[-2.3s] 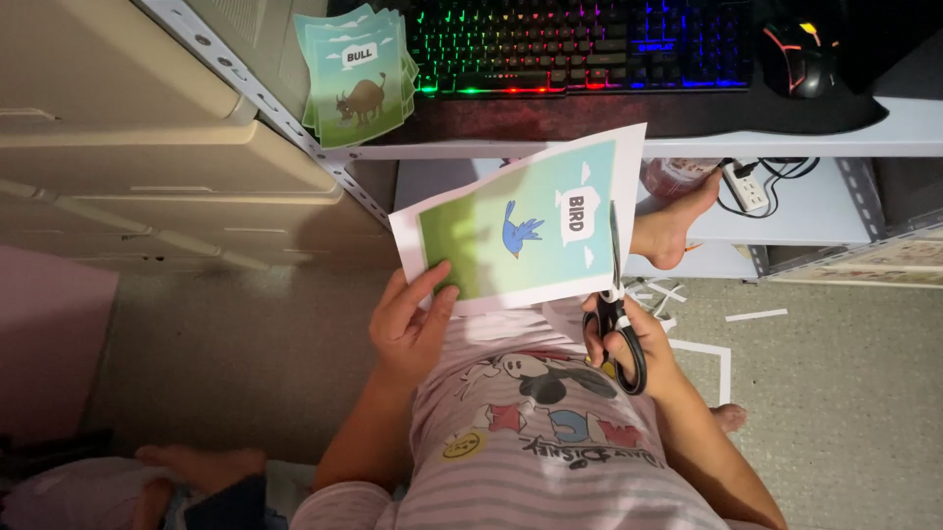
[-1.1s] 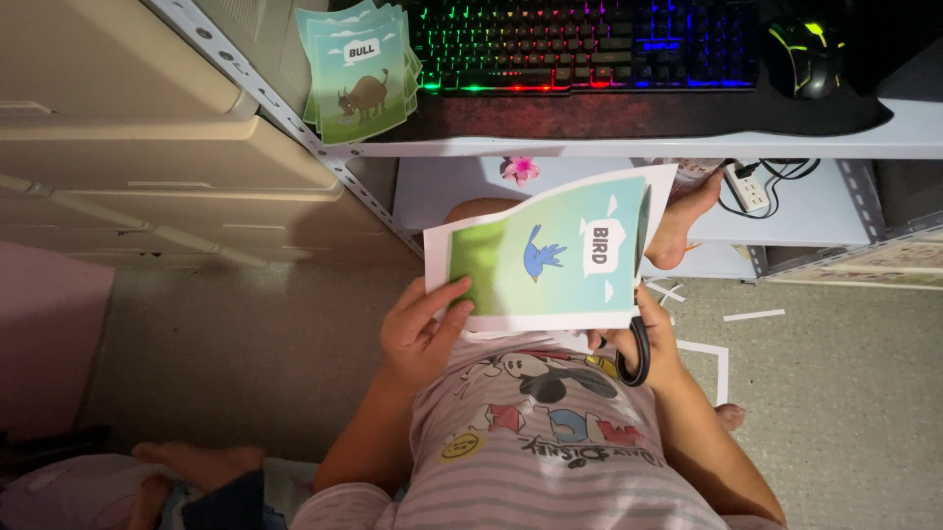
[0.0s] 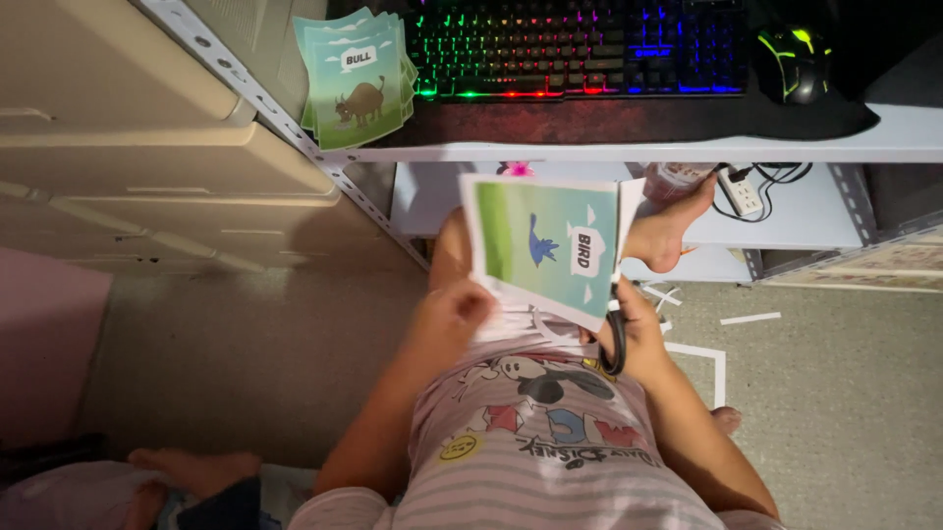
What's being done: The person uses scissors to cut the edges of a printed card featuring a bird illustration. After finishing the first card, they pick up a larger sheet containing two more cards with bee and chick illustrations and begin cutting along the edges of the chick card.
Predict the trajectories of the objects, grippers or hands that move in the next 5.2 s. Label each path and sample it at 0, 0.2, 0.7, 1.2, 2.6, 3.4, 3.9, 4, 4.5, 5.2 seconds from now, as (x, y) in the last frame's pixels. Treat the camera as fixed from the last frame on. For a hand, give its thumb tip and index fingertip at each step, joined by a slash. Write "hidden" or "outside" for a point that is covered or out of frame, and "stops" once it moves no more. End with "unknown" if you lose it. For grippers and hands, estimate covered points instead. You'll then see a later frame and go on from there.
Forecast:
bird picture card: (548, 247) (557, 246) (514, 232) (517, 227) (522, 226) (520, 229) (506, 213) (503, 209) (501, 200) (507, 197)
black-handled scissors: (613, 303) (588, 304) (609, 320) (623, 302) (629, 292) (625, 292) (614, 299) (610, 301) (598, 313) (596, 316)
left hand: (495, 302)/(492, 305) (532, 311)/(534, 305) (514, 294)/(422, 246) (512, 300)/(410, 252) (515, 303)/(460, 268) (516, 305)/(457, 267) (493, 284)/(432, 265) (486, 278)/(430, 263) (494, 278)/(456, 232) (493, 276)/(455, 225)
right hand: (582, 313)/(584, 280) (565, 324)/(562, 290) (578, 348)/(579, 323) (602, 343)/(584, 298) (617, 332)/(600, 281) (612, 331)/(595, 287) (603, 341)/(581, 304) (599, 343)/(579, 307) (594, 355)/(572, 322) (596, 359)/(573, 327)

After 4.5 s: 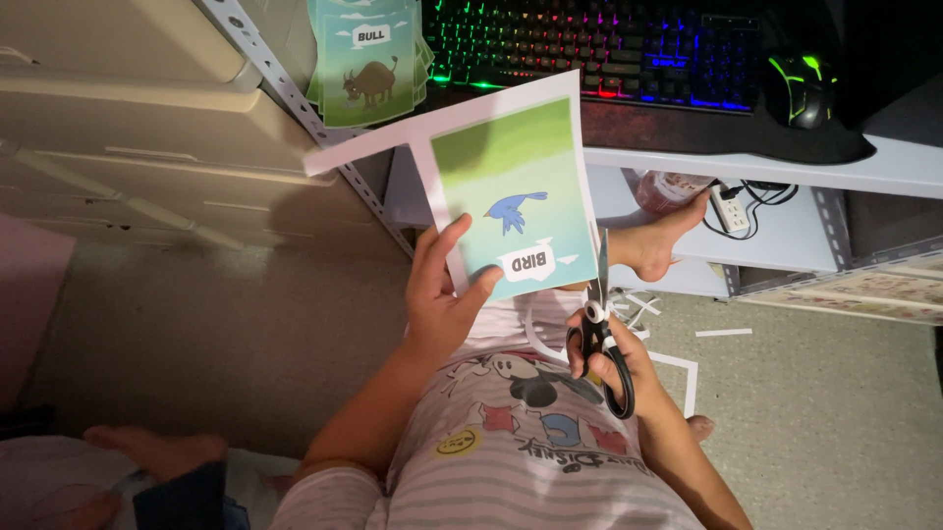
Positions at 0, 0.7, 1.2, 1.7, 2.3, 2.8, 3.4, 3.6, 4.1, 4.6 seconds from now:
bird picture card: (511, 196) (518, 194) (518, 193) (518, 196) (536, 215) (547, 228) (555, 232) (542, 241) (555, 266) (554, 271)
black-handled scissors: (597, 317) (594, 320) (593, 319) (591, 319) (599, 320) (610, 326) (615, 326) (610, 331) (621, 333) (619, 333)
left hand: (497, 274)/(463, 225) (496, 272)/(463, 217) (496, 274)/(466, 220) (497, 277)/(471, 225) (505, 287)/(481, 237) (515, 290)/(495, 237) (522, 305)/(497, 246) (524, 294)/(501, 232) (527, 305)/(517, 244) (526, 308)/(518, 245)
right hand: (590, 358)/(568, 323) (591, 362)/(570, 328) (587, 358)/(569, 331) (582, 358)/(571, 333) (589, 354)/(574, 328) (585, 349)/(576, 323) (584, 339)/(578, 330) (577, 344)/(576, 323) (584, 346)/(582, 320) (586, 348)/(585, 319)

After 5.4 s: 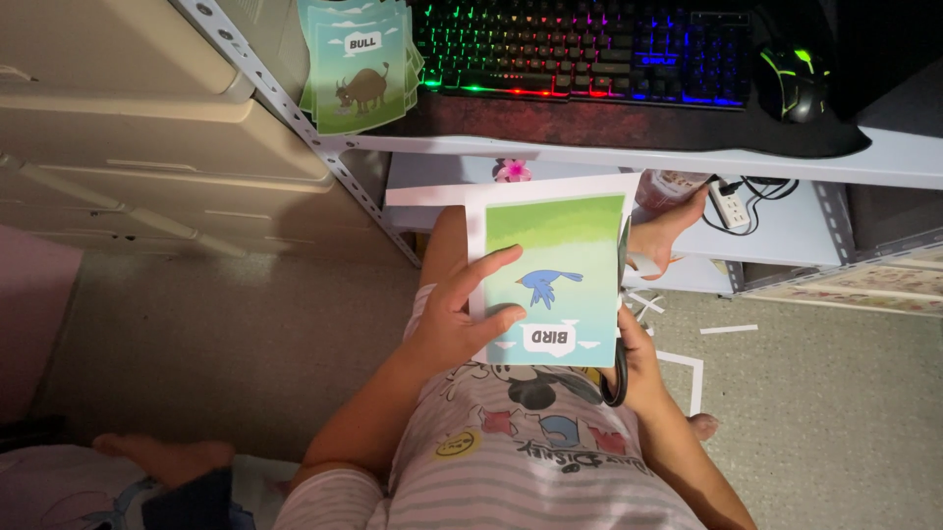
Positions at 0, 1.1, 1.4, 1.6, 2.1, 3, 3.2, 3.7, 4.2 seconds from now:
bird picture card: (551, 275) (560, 289) (559, 289) (560, 295) (577, 271) (534, 224) (544, 228) (554, 244) (554, 245)
black-handled scissors: (619, 327) (628, 325) (626, 326) (629, 325) (636, 305) (617, 308) (623, 309) (647, 296) (646, 296)
left hand: (522, 313)/(510, 248) (530, 322)/(525, 258) (528, 323)/(524, 257) (529, 326)/(526, 260) (510, 316)/(485, 221) (492, 284)/(482, 245) (503, 295)/(487, 247) (510, 307)/(498, 266) (508, 310)/(496, 268)
right hand: (587, 350)/(599, 291) (591, 346)/(598, 293) (591, 340)/(596, 297) (598, 337)/(600, 297) (597, 314)/(602, 283) (588, 342)/(585, 312) (591, 353)/(585, 302) (611, 333)/(606, 284) (601, 334)/(602, 293)

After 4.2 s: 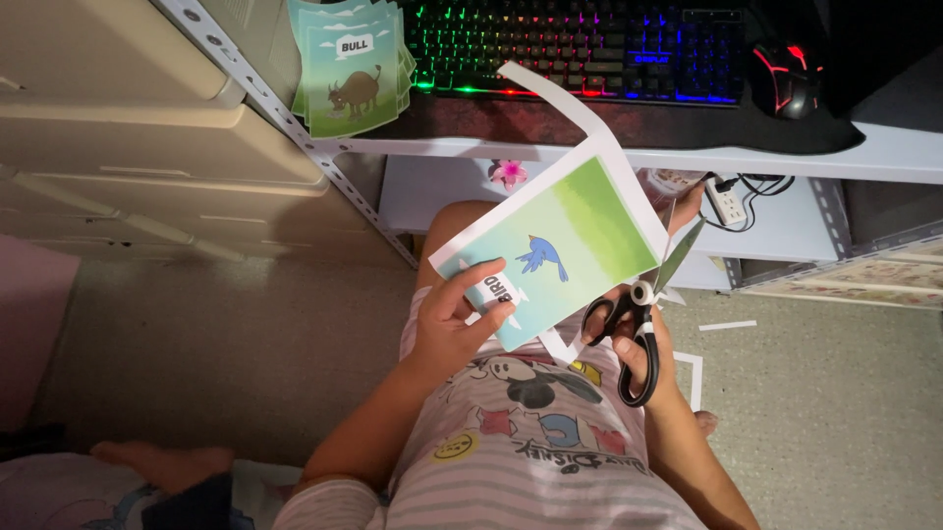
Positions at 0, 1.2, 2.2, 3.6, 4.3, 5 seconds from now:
bird picture card: (550, 247) (548, 247) (550, 247) (530, 234) stops
black-handled scissors: (642, 297) (640, 297) (642, 297) (625, 310) (619, 314) (615, 318)
left hand: (504, 314)/(492, 271) (504, 316)/(491, 272) (504, 315)/(492, 271) (492, 291)/(475, 244) (479, 277)/(465, 235) (477, 273)/(465, 233)
right hand: (597, 336)/(599, 295) (603, 333)/(601, 296) (602, 332)/(602, 295) (618, 353)/(590, 309) (614, 357)/(588, 319) (606, 359)/(587, 328)

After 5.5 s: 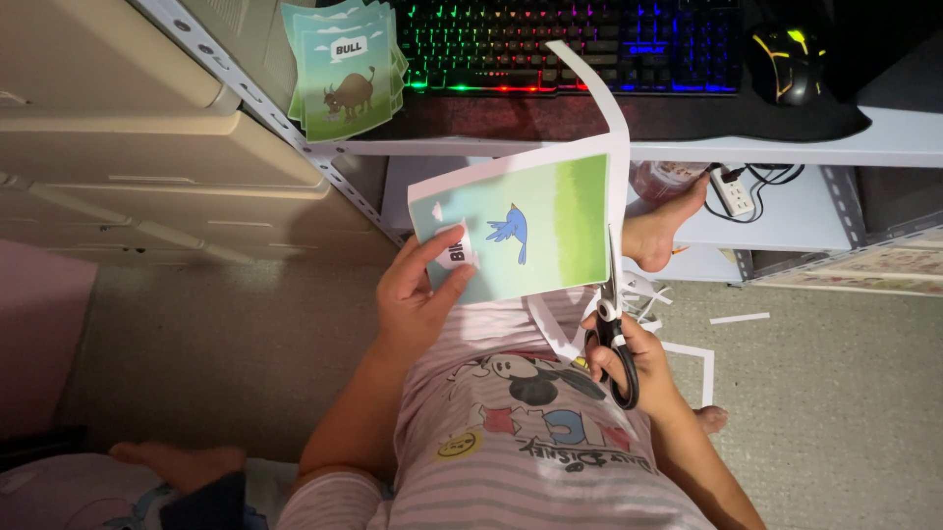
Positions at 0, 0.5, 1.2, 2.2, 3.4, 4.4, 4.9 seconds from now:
bird picture card: (519, 227) (536, 249) (544, 265) (500, 226) (523, 231) (494, 213) (494, 213)
black-handled scissors: (610, 315) (621, 315) (629, 318) (612, 300) (657, 257) (595, 297) (598, 295)
left hand: (466, 274)/(454, 234) (485, 285)/(475, 246) (483, 298)/(480, 263) (444, 253)/(439, 231) (496, 268)/(498, 239) (515, 282)/(482, 243) (513, 283)/(478, 244)
right hand: (593, 353)/(585, 328) (597, 346)/(585, 315) (596, 337)/(592, 304) (587, 337)/(591, 310) (595, 282)/(627, 246) (586, 348)/(559, 289) (599, 350)/(566, 291)

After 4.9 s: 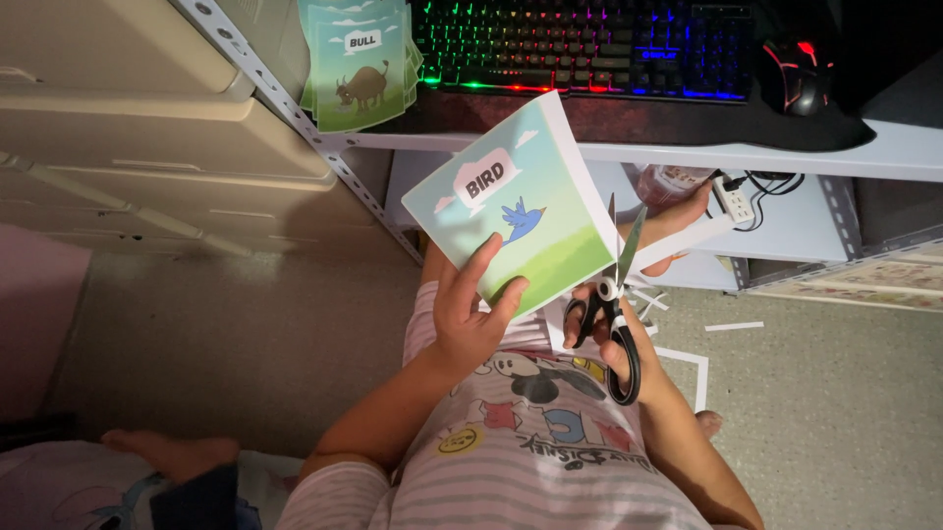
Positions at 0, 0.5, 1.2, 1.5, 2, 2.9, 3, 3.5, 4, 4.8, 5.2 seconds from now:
bird picture card: (510, 209) (509, 210) (509, 210) (510, 211) (511, 211) (519, 196) stops
black-handled scissors: (609, 294) (607, 295) (607, 296) (608, 295) (608, 295) (604, 304) (603, 306) (600, 308) stops
left hand: (525, 280)/(493, 239) (524, 285)/(492, 243) (523, 283)/(491, 242) (525, 284)/(493, 243) (525, 284)/(491, 243) (512, 267)/(490, 230) stops
right hand: (609, 348)/(576, 290) (603, 350)/(572, 291) (603, 349)/(572, 291) (602, 348)/(573, 288) (603, 345)/(572, 288) (603, 360)/(570, 306) (604, 362)/(571, 308) (605, 363)/(571, 313) (604, 357)/(571, 314) (601, 357)/(573, 319) (591, 356)/(574, 322)

